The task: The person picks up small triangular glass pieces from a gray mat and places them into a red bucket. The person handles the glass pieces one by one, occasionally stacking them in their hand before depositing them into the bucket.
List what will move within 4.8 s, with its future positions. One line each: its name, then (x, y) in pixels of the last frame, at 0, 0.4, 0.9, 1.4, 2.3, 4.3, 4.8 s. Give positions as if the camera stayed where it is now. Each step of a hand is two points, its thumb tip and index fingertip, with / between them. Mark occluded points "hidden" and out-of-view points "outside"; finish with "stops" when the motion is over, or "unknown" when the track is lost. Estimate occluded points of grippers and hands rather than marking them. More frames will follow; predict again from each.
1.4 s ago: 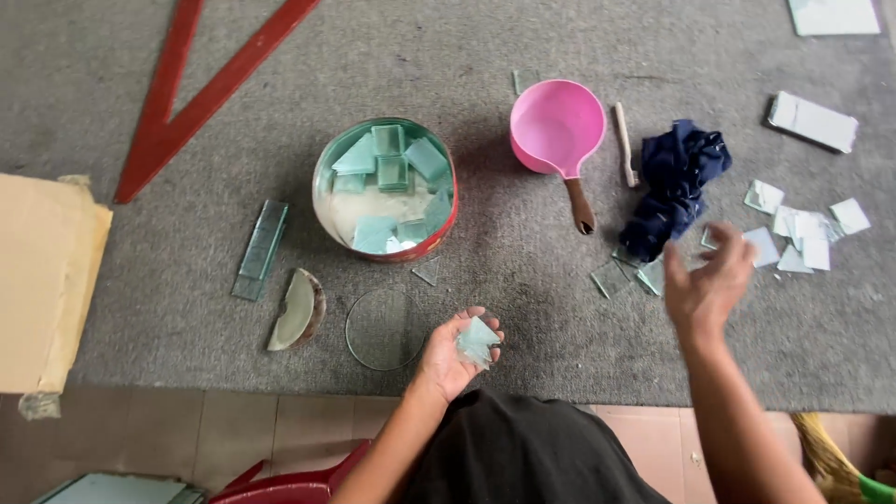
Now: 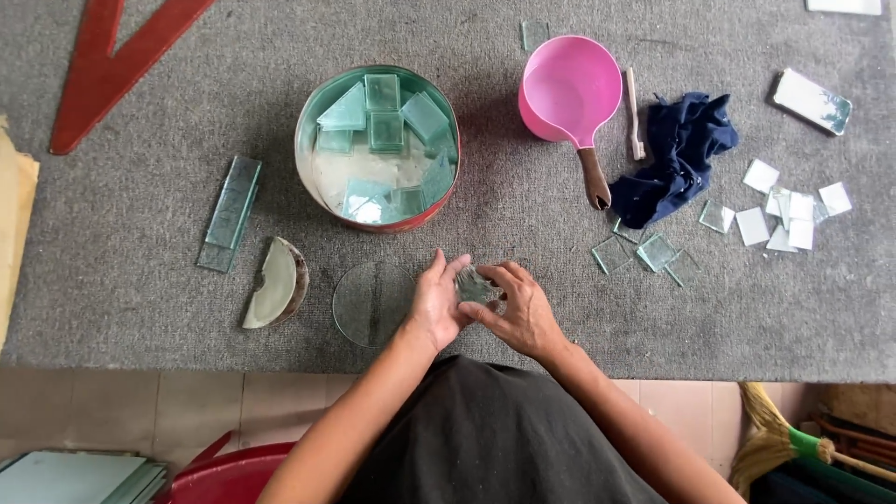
stack of small triangular glass pieces: (476, 287) (495, 277) (508, 273) (504, 274) (501, 268) hidden hidden
left hand: (437, 247)/(468, 255) (471, 248)/(485, 249) (482, 285)/(504, 250) (494, 285)/(499, 260) (482, 281)/(495, 250) unknown
right hand: (458, 305)/(478, 271) (488, 285)/(505, 261) (519, 289)/(514, 258) (527, 289)/(527, 283) (521, 266)/(511, 255) unknown

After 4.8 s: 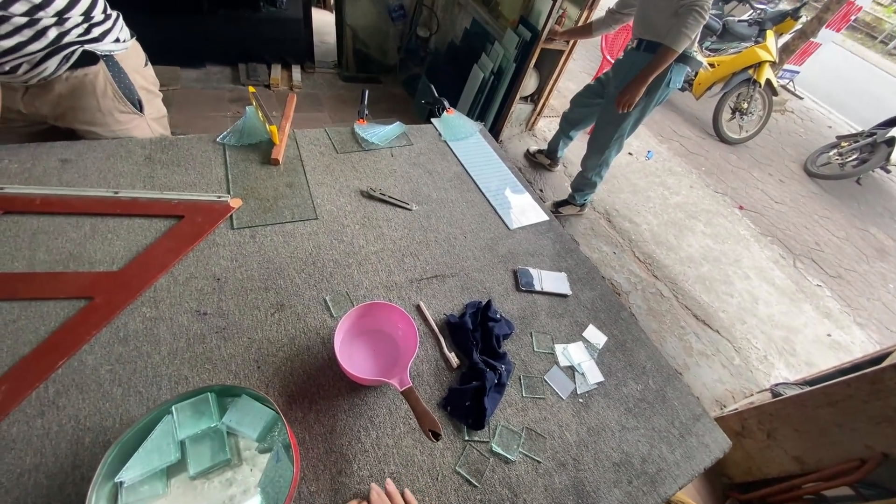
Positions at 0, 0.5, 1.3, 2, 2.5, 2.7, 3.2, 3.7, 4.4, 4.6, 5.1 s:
stack of small triangular glass pieces: hidden hidden outside outside outside outside (247, 501) (207, 477) (225, 479) (226, 477) (233, 486)

